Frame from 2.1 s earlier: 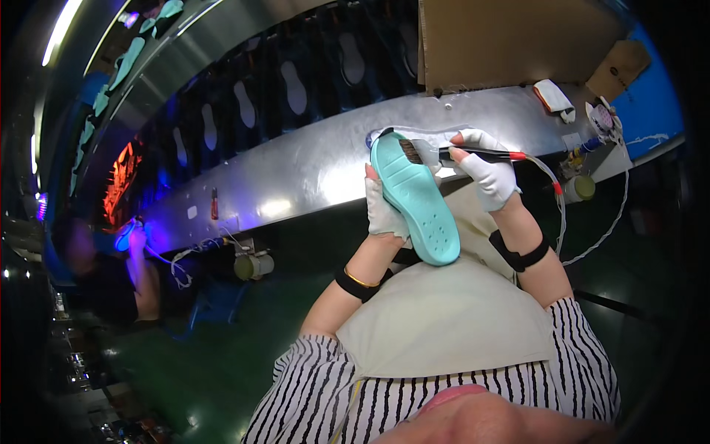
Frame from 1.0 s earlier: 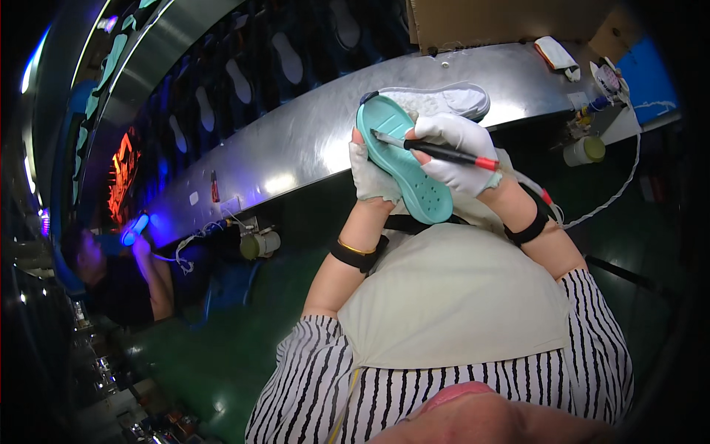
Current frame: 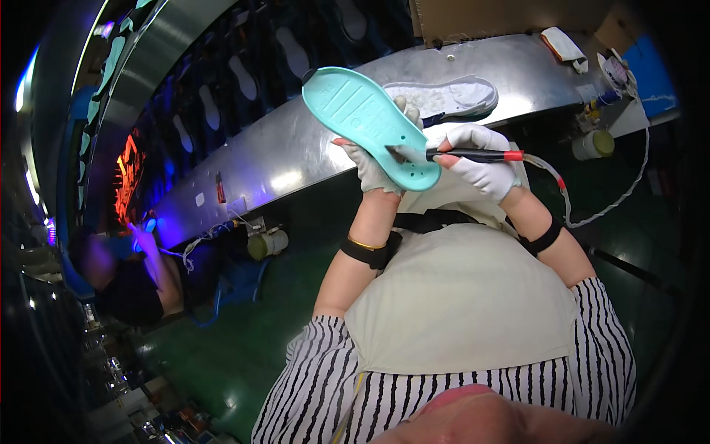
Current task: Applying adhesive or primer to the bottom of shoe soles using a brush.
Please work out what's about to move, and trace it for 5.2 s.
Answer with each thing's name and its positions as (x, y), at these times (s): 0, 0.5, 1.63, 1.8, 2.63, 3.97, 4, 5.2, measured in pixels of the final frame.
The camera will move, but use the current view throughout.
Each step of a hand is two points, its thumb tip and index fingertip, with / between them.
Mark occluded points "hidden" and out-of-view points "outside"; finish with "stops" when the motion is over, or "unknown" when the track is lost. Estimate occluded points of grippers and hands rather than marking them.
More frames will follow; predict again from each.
black glue brush with red tape: (455, 154) (452, 158) (468, 113) (464, 109) (459, 145) (464, 155) (465, 149) (481, 107)
turquoise shoe sole: (371, 128) (374, 110) (345, 112) (388, 134) (404, 128) (411, 83) (412, 83) (423, 101)
left hand: (325, 144)/(383, 101) (328, 122)/(388, 86) (276, 100)/(332, 71) (349, 113)/(401, 102) (360, 111)/(400, 92) (356, 96)/(415, 80) (356, 95)/(416, 79) (383, 71)/(413, 87)
right hand: (438, 160)/(441, 149) (435, 175)/(437, 159) (456, 125)/(455, 112) (450, 111)/(450, 101) (440, 159)/(438, 147) (445, 167)/(443, 153) (444, 165)/(443, 151) (473, 127)/(464, 115)

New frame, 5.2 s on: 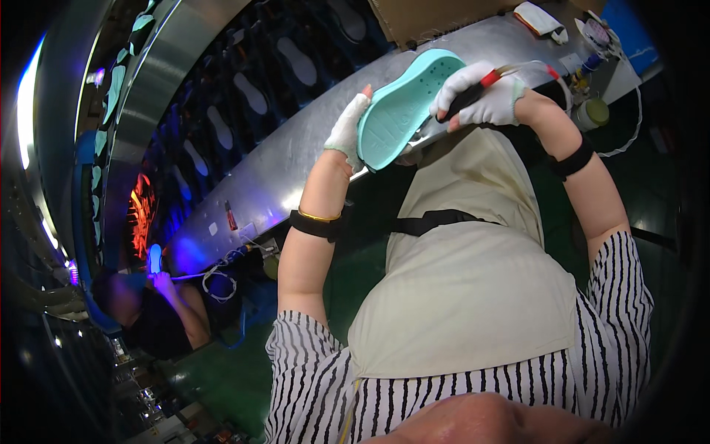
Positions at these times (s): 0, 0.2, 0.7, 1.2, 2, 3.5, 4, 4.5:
black glue brush with red tape: (457, 104) (445, 101) (431, 127) (443, 80) (471, 105) (471, 91) (431, 111) (428, 125)
turquoise shoe sole: (404, 108) (393, 93) (377, 95) (384, 111) (325, 30) hidden hidden hidden
turquoise shoe sole: hidden hidden hidden hidden hidden (349, 204) (408, 180) (411, 162)
left hand: (359, 86)/(392, 95) (343, 91)/(391, 82) (334, 113)/(381, 91) (339, 124)/(385, 104) (266, 51)/(332, 22) (264, 102)/(288, 141) (332, 147)/(385, 118) (342, 131)/(381, 109)
right hand: (452, 127)/(441, 116) (428, 115)/(426, 105) (409, 137)/(409, 128) (422, 86)/(423, 77) (461, 118)/(463, 110) (454, 97)/(455, 81) (411, 120)/(409, 105) (409, 135)/(403, 119)

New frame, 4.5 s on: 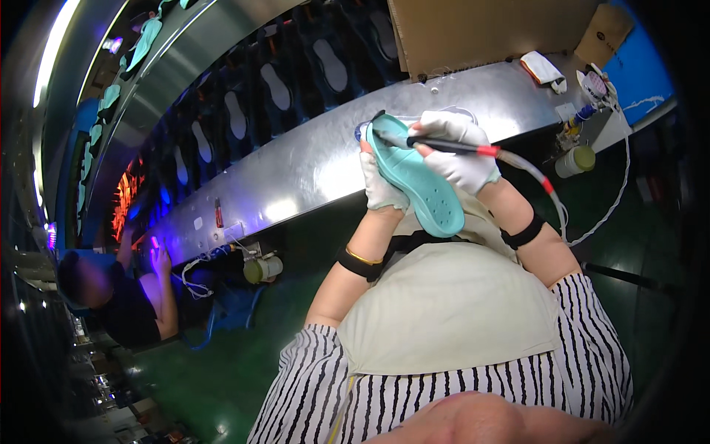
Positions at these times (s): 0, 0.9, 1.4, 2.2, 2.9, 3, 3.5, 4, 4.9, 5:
black glue brush with red tape: (438, 144) (455, 167) (439, 177) (437, 172) (454, 123) (447, 123) (433, 170) (441, 155) (435, 172) (437, 175)
turquoise shoe sole: (414, 178) (395, 156) (358, 132) (393, 135) (406, 168) (414, 169) (391, 157) (382, 145) (388, 112) (388, 115)
left hand: (356, 140)/(394, 126) (361, 160)/(410, 139) (317, 146)/(371, 105) (368, 110)/(401, 122) (374, 148)/(407, 138) (380, 146)/(414, 137) (349, 139)/(391, 122) (333, 136)/(377, 115) (346, 128)/(387, 110) (345, 126)/(389, 109)
right hand: (420, 151)/(417, 135) (438, 168)/(440, 160) (423, 179)/(425, 172) (429, 189)/(425, 182) (434, 119)/(435, 110) (426, 126)/(427, 117) (419, 176)/(416, 163) (426, 158)/(425, 153) (419, 182)/(421, 172) (419, 182)/(422, 172)

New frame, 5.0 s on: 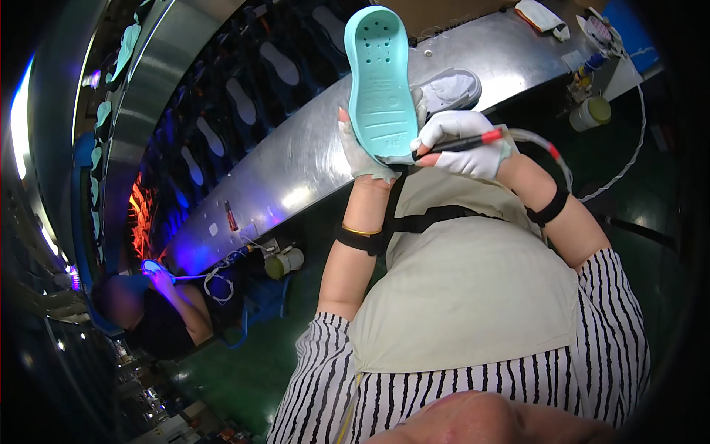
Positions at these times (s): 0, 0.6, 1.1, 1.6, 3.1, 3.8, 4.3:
black glue brush with red tape: (444, 149) (441, 134) (452, 125) (439, 135) (533, 60) (487, 89) (470, 95)
turquoise shoe sole: (380, 89) (407, 88) (420, 109) (383, 93) outside hidden hidden
turquoise shoe sole: hidden hidden hidden hidden hidden (109, 36) (347, 191)
left hand: (336, 110)/(381, 82) (351, 92)/(397, 84) (382, 88)/(400, 94) (342, 106)/(386, 85) outside outside (263, 97)/(286, 134)
right hand: (426, 159)/(427, 147) (431, 156)/(427, 138) (449, 144)/(436, 134) (418, 145)/(419, 141) (505, 60)/(512, 45) (473, 97)/(476, 81) (453, 97)/(453, 81)

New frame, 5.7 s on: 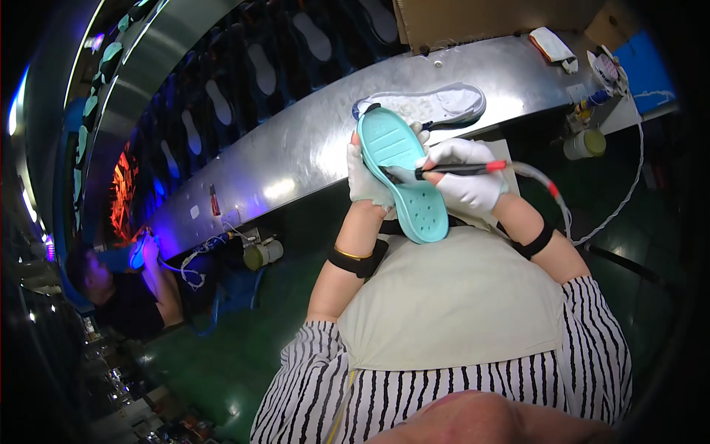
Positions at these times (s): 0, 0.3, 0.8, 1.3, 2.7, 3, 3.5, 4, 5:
black glue brush with red tape: (446, 171) (457, 176) (455, 157) (450, 166) (463, 95) (451, 118) (439, 157) (452, 142) (448, 166)
turquoise shoe sole: (402, 174) (410, 165) (361, 122) (381, 106) (416, 143) (413, 140) (387, 122) (383, 108) (400, 86)
left hand: (346, 132)/(401, 118) (371, 154)/(420, 139) (311, 142)/(368, 91) (327, 113)/(405, 81) (385, 130)/(418, 116) (368, 125)/(407, 111) (345, 111)/(382, 88) (331, 100)/(379, 78) (348, 90)/(406, 76)
right hand: (428, 177)/(428, 168) (445, 178)/(445, 170) (436, 163)/(442, 154) (438, 185)/(436, 170) (439, 94)/(442, 84) (431, 119)/(431, 107) (427, 164)/(425, 152) (432, 145)/(433, 139) (425, 176)/(426, 167)

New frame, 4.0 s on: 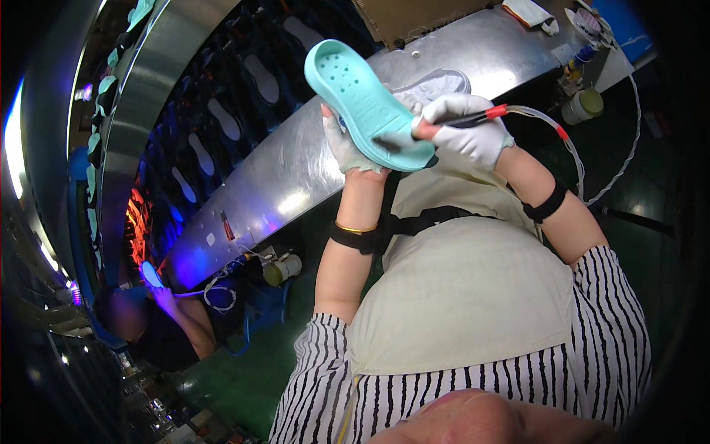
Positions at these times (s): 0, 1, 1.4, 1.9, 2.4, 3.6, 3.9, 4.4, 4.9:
black glue brush with red tape: (442, 128) (441, 152) (438, 163) (432, 139) (447, 108) (438, 84) (493, 84) (511, 105) (478, 107)
turquoise shoe sole: (369, 108) (379, 83) (372, 81) (406, 107) (394, 99) (354, 101) outside outside hidden
left hand: (317, 109)/(360, 79) (329, 97)/(385, 71) (321, 93)/(379, 68) (359, 86)/(382, 90) (345, 86)/(385, 85) (309, 121)/(353, 95) (168, 4)/outside outside outside
right hand: (422, 135)/(422, 128) (419, 166)/(419, 157) (413, 168)/(412, 159) (425, 162)/(416, 149) (433, 128)/(428, 113) (426, 92)/(425, 88) (467, 92)/(473, 78) (492, 112)/(498, 99) (460, 114)/(463, 98)

